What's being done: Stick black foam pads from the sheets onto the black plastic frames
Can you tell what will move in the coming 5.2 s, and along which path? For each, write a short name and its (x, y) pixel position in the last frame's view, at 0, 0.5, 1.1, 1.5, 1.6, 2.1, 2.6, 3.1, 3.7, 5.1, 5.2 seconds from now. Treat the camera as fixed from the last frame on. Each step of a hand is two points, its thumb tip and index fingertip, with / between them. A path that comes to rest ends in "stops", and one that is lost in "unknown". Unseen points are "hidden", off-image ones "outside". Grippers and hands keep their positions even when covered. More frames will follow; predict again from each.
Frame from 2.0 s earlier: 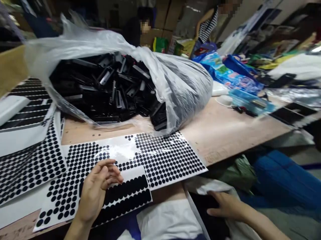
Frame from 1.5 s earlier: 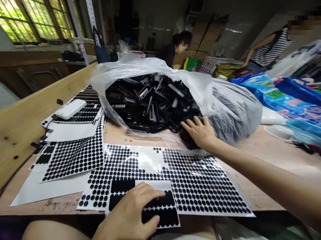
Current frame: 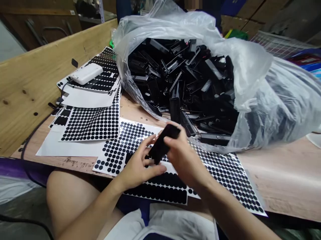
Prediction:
black plastic frame: (164, 143) (142, 145) (146, 145) (146, 145) (145, 145) (146, 146) (142, 145) (148, 148) stops
round black foam pad: hidden (152, 134) (149, 143) (146, 144) (146, 144) (147, 145) (142, 143) (149, 148) stops
oblong black foam pad: hidden hidden hidden hidden hidden hidden (157, 151) (154, 136) stops
left hand: (164, 161)/(157, 136) (142, 139)/(150, 146) (144, 140)/(153, 140) (144, 140)/(153, 140) (145, 140)/(153, 141) (144, 140)/(152, 143) (139, 138)/(149, 146) (146, 143)/(154, 157) stops
right hand: (168, 133)/(167, 124) (151, 133)/(154, 136) (146, 141)/(152, 148) (144, 143)/(150, 148) (144, 143)/(150, 147) (147, 140)/(156, 139) (158, 147)/(160, 148) (156, 132)/(159, 136) (155, 132)/(158, 136) (157, 121)/(159, 111) (162, 112)/(168, 109)

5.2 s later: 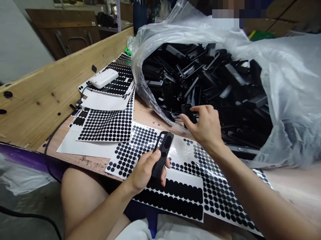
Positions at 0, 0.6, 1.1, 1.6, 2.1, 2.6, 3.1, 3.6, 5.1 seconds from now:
black plastic frame: (161, 155) (156, 144) (150, 146) (152, 147) (148, 144) (147, 146) (148, 144) stops
black plastic frame: (188, 115) (165, 156) (172, 158) (178, 150) (157, 154) (155, 156) (158, 156) (157, 155) (155, 157)
oblong black foam pad: (168, 141) (158, 138) (151, 135) stops
round black foam pad: hidden hidden hidden hidden (193, 143) (187, 143) (160, 155) (157, 155) (158, 156)
left hand: (160, 148)/(168, 165) (162, 149)/(169, 150) (164, 155)/(160, 137) (155, 142)/(161, 140) (160, 146)/(167, 148) (156, 143)/(165, 152) (157, 144)/(162, 145) (156, 144)/(163, 147) (152, 145)/(162, 148)
right hand: (178, 118)/(183, 115) (169, 156)/(169, 135) (176, 157)/(172, 134) (176, 161)/(171, 161) (192, 145)/(193, 149) (184, 142)/(189, 147) (158, 153)/(164, 161) (155, 153)/(162, 159) (174, 153)/(176, 154)

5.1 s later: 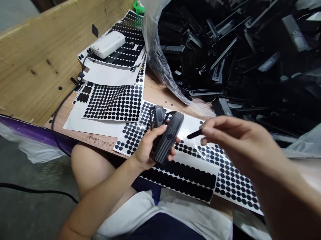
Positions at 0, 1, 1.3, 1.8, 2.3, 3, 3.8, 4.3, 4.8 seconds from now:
black plastic frame: (223, 109) (223, 109) (223, 109) (223, 109) (223, 109) (228, 111) (176, 138) stops
round black foam pad: (170, 137) (174, 142) (174, 142) (174, 142) (173, 141) (170, 131) hidden hidden hidden
oblong black foam pad: (194, 134) (184, 127) (184, 127) (183, 128) (182, 127) (172, 117) hidden hidden hidden
round black foam pad: hidden hidden hidden hidden hidden hidden (200, 122) (188, 133) (183, 137)
left hand: (164, 124)/(175, 128) (172, 129)/(178, 127) (172, 128)/(178, 127) (173, 127)/(178, 131) (173, 126)/(177, 133) (170, 119)/(176, 127) (177, 131)/(179, 129) (176, 131)/(178, 132) (174, 131)/(176, 131)
right hand: (192, 133)/(193, 135) (187, 122)/(188, 127) (186, 122)/(188, 128) (184, 123)/(188, 127) (183, 121)/(185, 125) (219, 115)/(230, 112) (202, 122)/(200, 124) (193, 132)/(194, 138) (182, 141)/(186, 142)

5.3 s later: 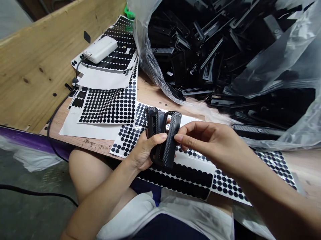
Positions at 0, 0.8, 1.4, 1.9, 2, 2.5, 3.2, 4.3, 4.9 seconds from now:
black plastic frame: (152, 125) (151, 125) (150, 125) (149, 125) (147, 125) (139, 123) (140, 122) (143, 126) (142, 125)
black plastic frame: (160, 134) (159, 133) (157, 134) (156, 134) (154, 134) (146, 132) (147, 128) (151, 131) (151, 130)
black plastic frame: (171, 139) (170, 139) (170, 140) (168, 140) (165, 138) (155, 136) (154, 137) (158, 143) (157, 144)
sheet of oblong black foam pads: (178, 173) (178, 173) (178, 173) (178, 173) (178, 173) (180, 177) (182, 174) (188, 179) (188, 179)
round black foam pad: (173, 137) (173, 137) (173, 140) (171, 138) (166, 137) (155, 134) (155, 136) (162, 142) (161, 144)
oblong black foam pad: hidden hidden hidden hidden hidden hidden (167, 147) (169, 127) (168, 128)
left hand: (168, 133)/(169, 133) (168, 133)/(168, 132) (168, 135)/(170, 124) (166, 135)/(170, 128) (161, 132)/(168, 131) (147, 129)/(159, 130) (149, 129)/(161, 139) (156, 135)/(164, 139) (157, 134)/(166, 132)
right hand: (169, 140)/(176, 142) (171, 138)/(176, 141) (171, 139)/(184, 132) (174, 138)/(184, 134) (176, 133)/(180, 132) (168, 147)/(165, 144) (172, 142)/(171, 142) (173, 120)/(174, 130) (171, 124)/(173, 128)

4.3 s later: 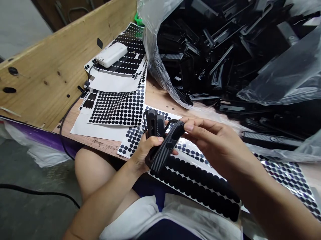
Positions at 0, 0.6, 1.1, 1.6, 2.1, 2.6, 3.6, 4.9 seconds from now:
black plastic frame: (151, 128) (151, 128) (151, 127) (156, 128) outside hidden hidden hidden
black plastic frame: (159, 134) (159, 132) (160, 132) (164, 138) outside hidden hidden hidden
black plastic frame: (167, 146) (165, 147) (164, 147) (168, 151) outside hidden hidden hidden
sheet of oblong black foam pads: (196, 185) (196, 185) (196, 185) (196, 185) (208, 184) (203, 182) (200, 180) (192, 187)
left hand: (164, 137)/(171, 143) (165, 137)/(174, 136) (166, 139)/(172, 127) (171, 140)/(167, 124) (194, 158)/(192, 141) (185, 157)/(196, 145) (190, 158)/(188, 155) (149, 124)/(164, 133)
right hand: (182, 124)/(183, 134) (180, 127)/(182, 131) (181, 128)/(182, 129) (168, 137)/(169, 121) outside/(293, 239) (261, 238)/(257, 214) (202, 83)/(209, 63) (176, 141)/(174, 143)

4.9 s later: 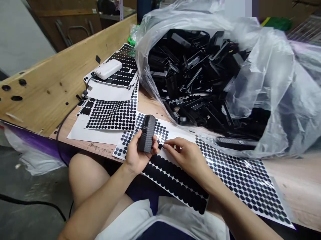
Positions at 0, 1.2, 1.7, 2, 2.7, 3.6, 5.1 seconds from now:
black plastic frame: (147, 133) (163, 145) (163, 145) (163, 145) (163, 146) (162, 146) (158, 141)
oblong black foam pad: hidden (170, 134) (169, 134) (169, 134) (169, 135) (168, 135) (163, 129)
left hand: (142, 128)/(154, 135) (161, 140)/(167, 150) (160, 141)/(165, 150) (161, 141)/(166, 150) (162, 142)/(166, 151) (162, 141)/(167, 151) (156, 137)/(164, 142)
right hand: (165, 143)/(164, 144) (172, 133)/(175, 136) (173, 131)/(175, 134) (171, 133)/(174, 135) (170, 132)/(173, 134) (174, 133)/(172, 131) (174, 145)/(174, 147)

